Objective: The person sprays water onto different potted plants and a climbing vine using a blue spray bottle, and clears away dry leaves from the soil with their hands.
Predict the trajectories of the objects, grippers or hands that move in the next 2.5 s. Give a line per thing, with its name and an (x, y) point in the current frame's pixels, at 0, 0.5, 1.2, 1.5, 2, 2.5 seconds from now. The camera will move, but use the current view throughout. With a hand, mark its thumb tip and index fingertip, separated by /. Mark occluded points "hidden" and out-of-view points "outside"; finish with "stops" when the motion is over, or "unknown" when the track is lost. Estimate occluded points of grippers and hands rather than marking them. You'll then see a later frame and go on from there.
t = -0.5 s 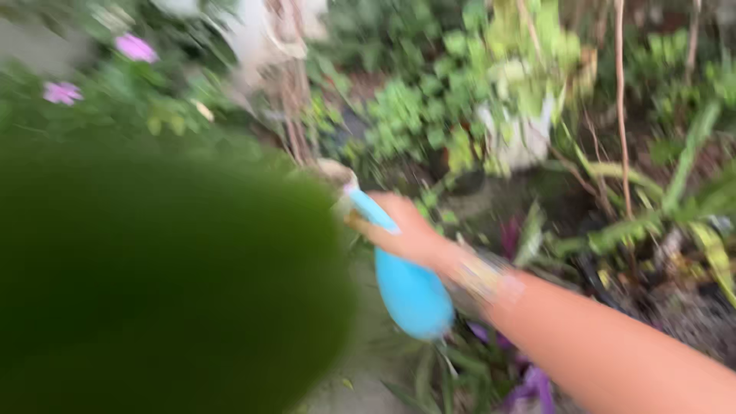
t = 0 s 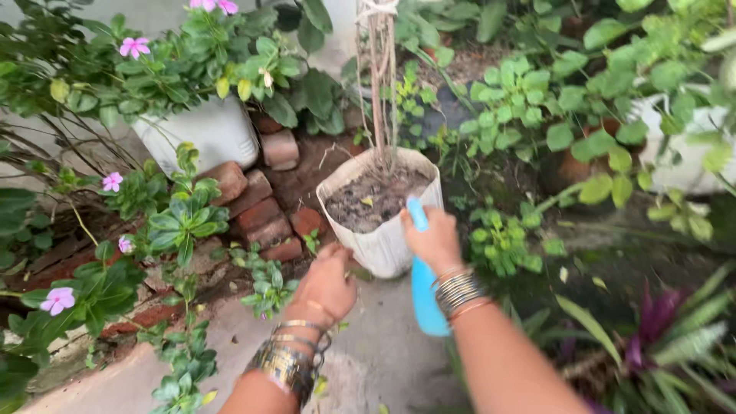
blue spray bottle: (428, 287) (399, 290) (456, 272) (460, 266) (456, 270) (446, 274)
left hand: (349, 279)/(351, 253) (344, 258)/(340, 235) (329, 252)/(317, 229) (355, 228)/(336, 206) (359, 221)/(340, 203) (364, 219)/(346, 202)
right hand: (404, 211)/(414, 219) (386, 222)/(396, 229) (425, 206)/(430, 224) (430, 202)/(434, 216) (424, 210)/(433, 221) (413, 211)/(421, 215)

